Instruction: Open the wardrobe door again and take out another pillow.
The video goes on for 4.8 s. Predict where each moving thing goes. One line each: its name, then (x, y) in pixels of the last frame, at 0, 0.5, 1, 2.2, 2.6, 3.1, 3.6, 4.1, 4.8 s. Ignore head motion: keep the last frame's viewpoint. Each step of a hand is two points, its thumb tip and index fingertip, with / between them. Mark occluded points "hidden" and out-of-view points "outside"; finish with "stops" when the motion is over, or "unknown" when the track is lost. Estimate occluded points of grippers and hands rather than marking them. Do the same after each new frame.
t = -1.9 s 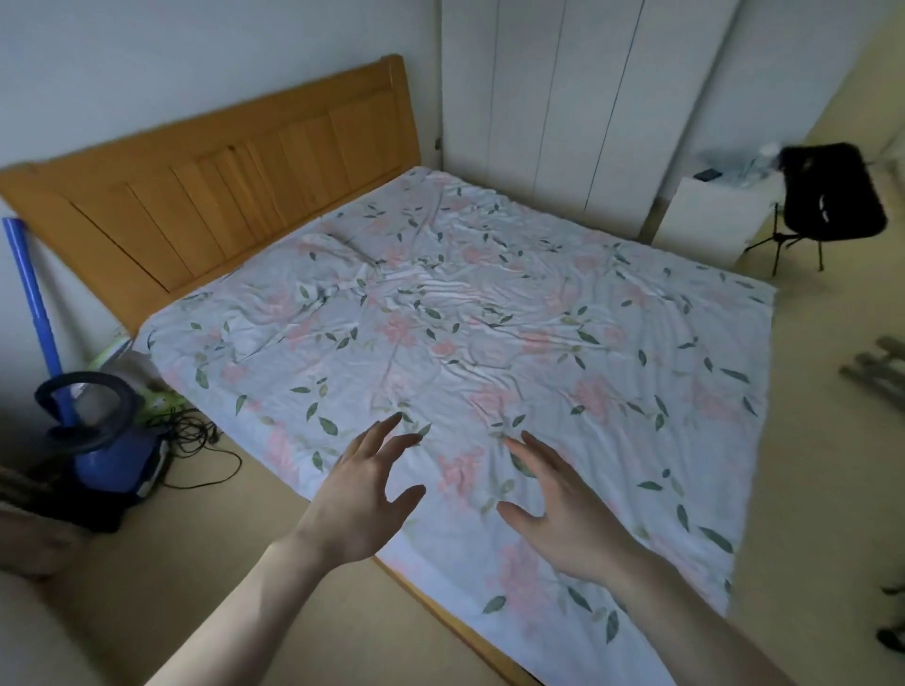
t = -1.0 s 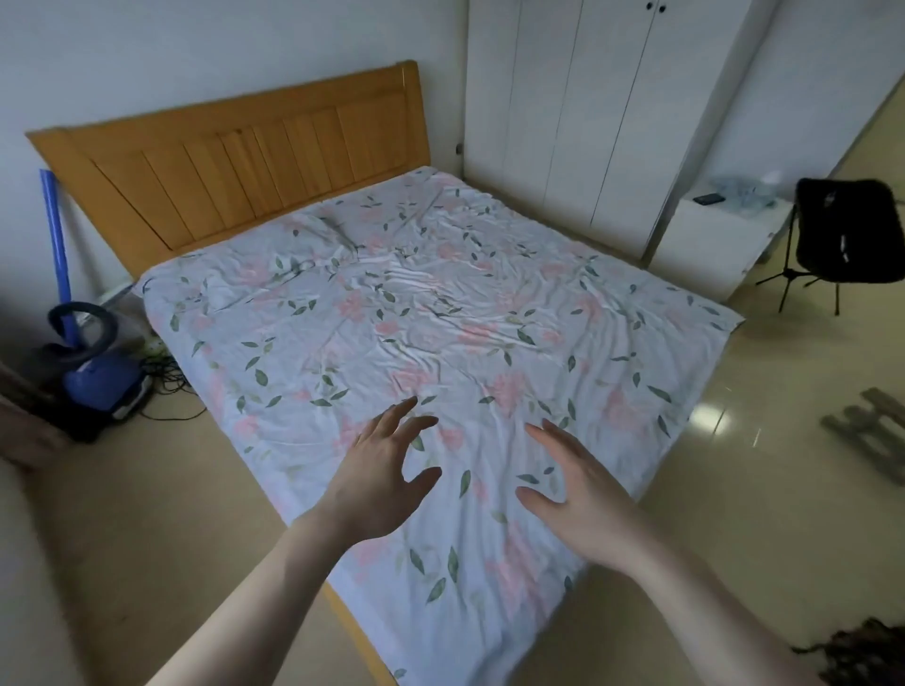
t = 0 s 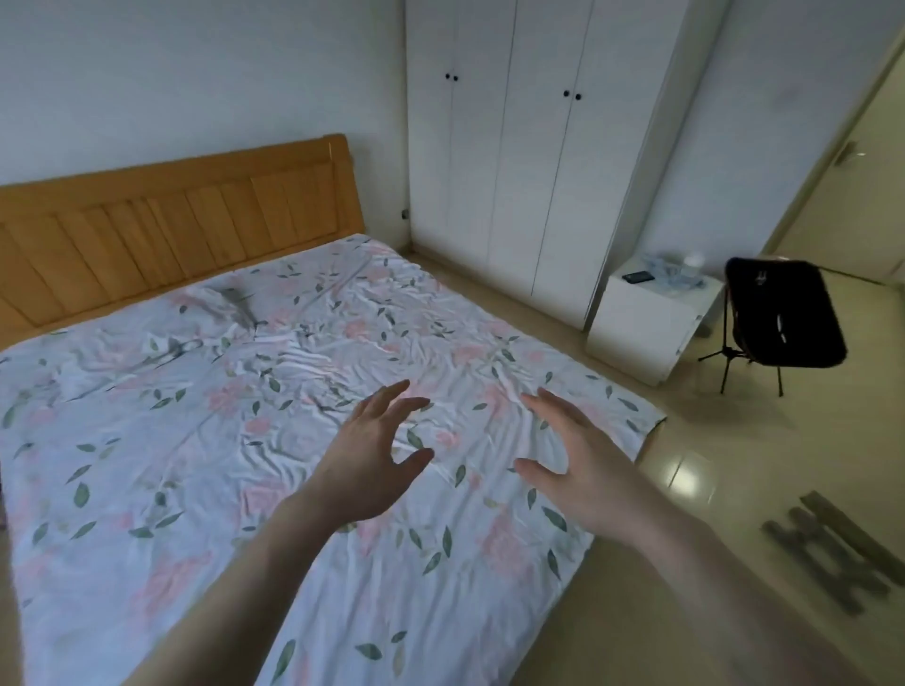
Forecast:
left hand: (431, 450)/(426, 399) (616, 343)/(607, 310) (656, 284)/(644, 258) (691, 187)/(678, 172) (645, 178)/(631, 165) (573, 155)/(560, 144) (516, 135)/(507, 121) (470, 114)/(461, 102) (436, 91)/(432, 80)
right hand: (515, 454)/(521, 388) (690, 341)/(685, 300) (733, 268)/(722, 237) (727, 174)/(716, 157) (673, 160)/(660, 144) (592, 140)/(581, 126) (534, 124)/(526, 112) (484, 103)/(477, 92) (457, 85)/(456, 73)

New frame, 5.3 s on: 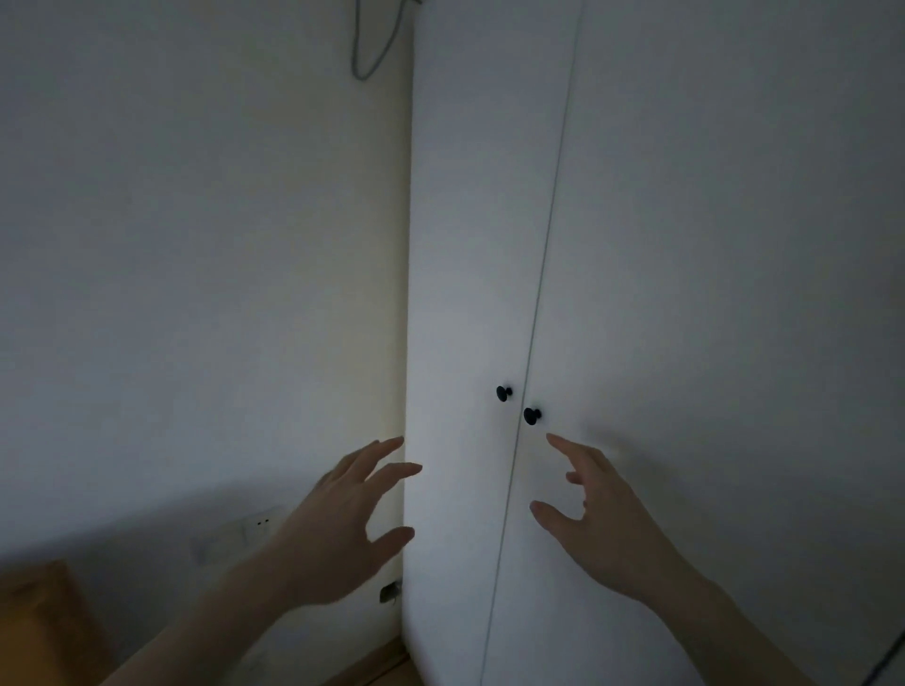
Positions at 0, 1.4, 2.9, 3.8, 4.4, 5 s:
white wardrobe door with black knob: (714, 354) (659, 383) outside stops
white wardrobe door with black knob: (474, 325) (474, 325) (474, 325) (437, 327) (365, 359) (331, 370)
left hand: (415, 525)/(420, 457) (379, 441)/(405, 405) (471, 464)/(499, 416) (457, 439)/(467, 407) (321, 419)/(311, 402) (254, 397)/(241, 369)
right hand: (536, 498)/(550, 432) (447, 462)/(465, 442) (489, 607)/(545, 523) (442, 544)/(486, 500) (377, 545)/(409, 504) (340, 528)/(368, 489)

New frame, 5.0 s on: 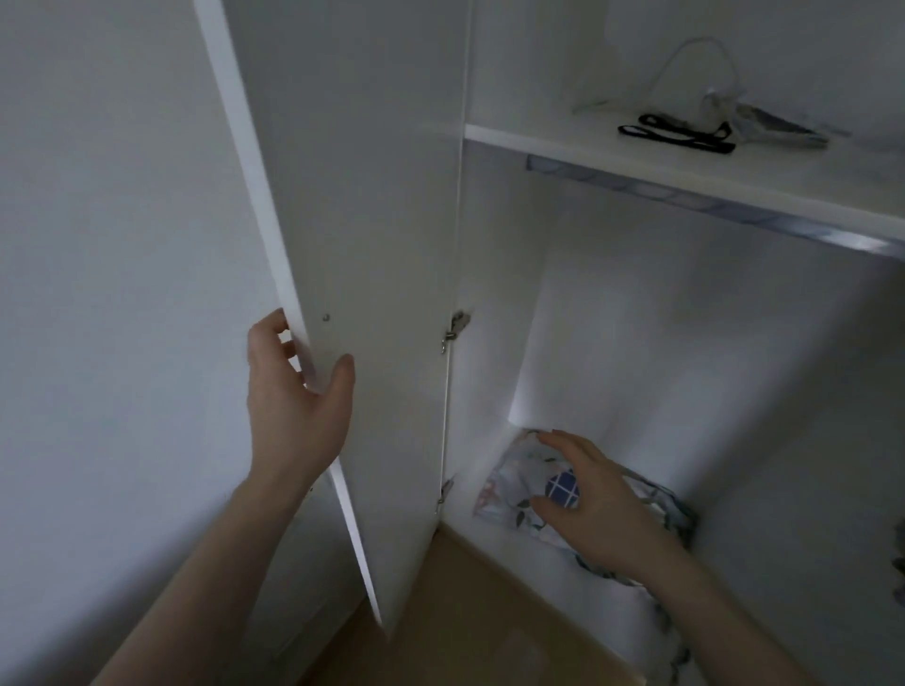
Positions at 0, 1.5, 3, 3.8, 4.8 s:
white wardrobe door with black knob: (375, 283) (394, 364) stops
floral pillow with blue checked insert: (580, 502) (580, 502) (583, 507) (553, 508) (511, 615)
left hand: (346, 358)/(302, 318) (503, 498)/(491, 499) (546, 517)/(536, 518) (557, 501)/(554, 487) (497, 617)/(492, 577)
right hand: (533, 493)/(538, 434) (567, 512)/(578, 493) (575, 560)/(597, 548) (604, 533)/(601, 521) (591, 603)/(573, 578)

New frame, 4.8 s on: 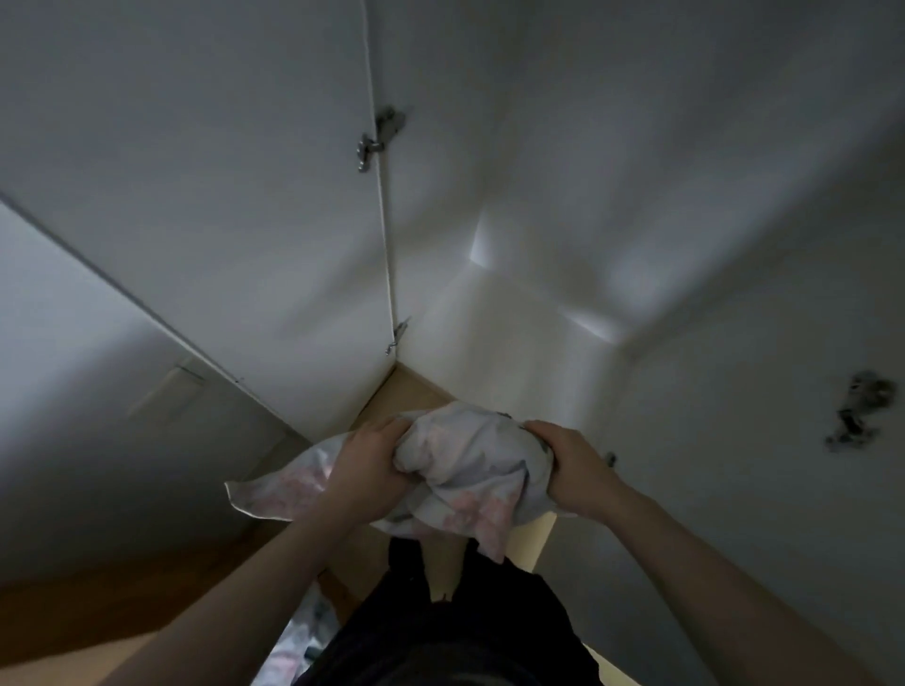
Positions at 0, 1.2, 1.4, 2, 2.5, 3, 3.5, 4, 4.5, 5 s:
white wardrobe door with black knob: (226, 184) (226, 184) (226, 184) (152, 15) outside outside outside outside stops
floral pillow with blue checked insert: (438, 474) outside outside (360, 620) (405, 591) (507, 560) (527, 557) outside hidden hidden
left hand: (425, 474)/(422, 436) (122, 640)/(41, 615) (63, 395)/outside outside (278, 203)/(245, 218) (678, 180)/(607, 217) (757, 223)/(736, 135) outside unknown
right hand: (524, 461)/(508, 439) (352, 592)/(305, 585) (382, 600)/(340, 594) (509, 559)/(471, 543) (576, 540)/(536, 510) (698, 560)/(667, 514) (733, 563)/(711, 500) outside unknown

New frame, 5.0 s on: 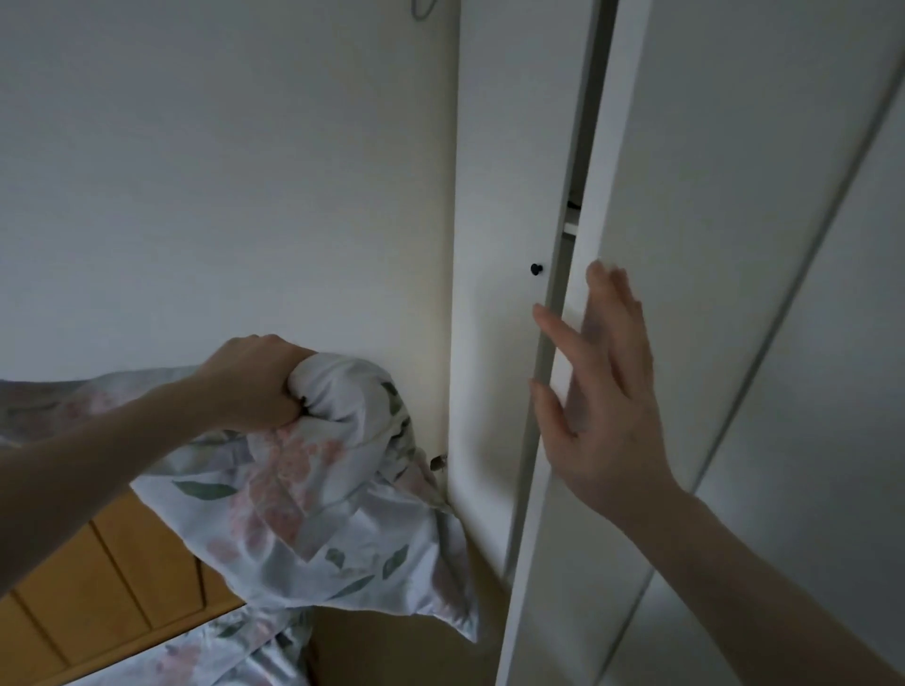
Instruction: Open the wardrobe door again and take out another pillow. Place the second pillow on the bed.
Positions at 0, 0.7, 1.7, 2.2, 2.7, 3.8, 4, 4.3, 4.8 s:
white wardrobe door with black knob: (693, 297) (618, 270) (628, 242) (633, 255) (607, 270) hidden hidden hidden hidden
floral pillow with blue checked insert: (304, 488) (311, 429) (394, 359) (427, 371) (396, 404) outside outside outside outside
left hand: (290, 405)/(321, 380) (309, 357)/(334, 340) (391, 306)/(412, 296) (416, 314)/(429, 306) (385, 354)/(396, 346) outside outside outside outside
right hand: (543, 372)/(542, 310) (471, 322)/(463, 253) (530, 310)/(539, 260) (542, 305)/(551, 259) (498, 348)/(491, 319) (226, 586)/(217, 567) (207, 594)/(207, 577) (202, 600)/(202, 582) (173, 668)/(170, 654)

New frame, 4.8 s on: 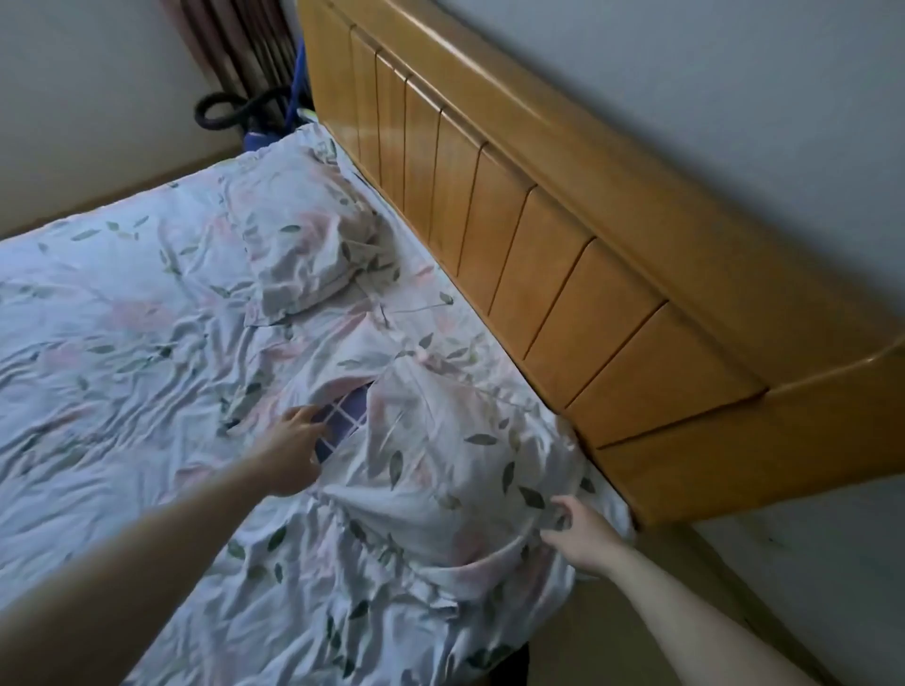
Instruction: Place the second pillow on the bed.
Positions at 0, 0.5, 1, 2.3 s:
floral pillow with blue checked insert: (417, 460) (417, 460) (417, 441) (445, 410)
left hand: (317, 462)/(335, 434) (355, 467)/(317, 482) (378, 449)/(349, 428) (426, 565)/(419, 512)
right hand: (539, 528)/(550, 498) (459, 421)/(483, 385) (454, 417)/(463, 391) (482, 547)/(502, 508)

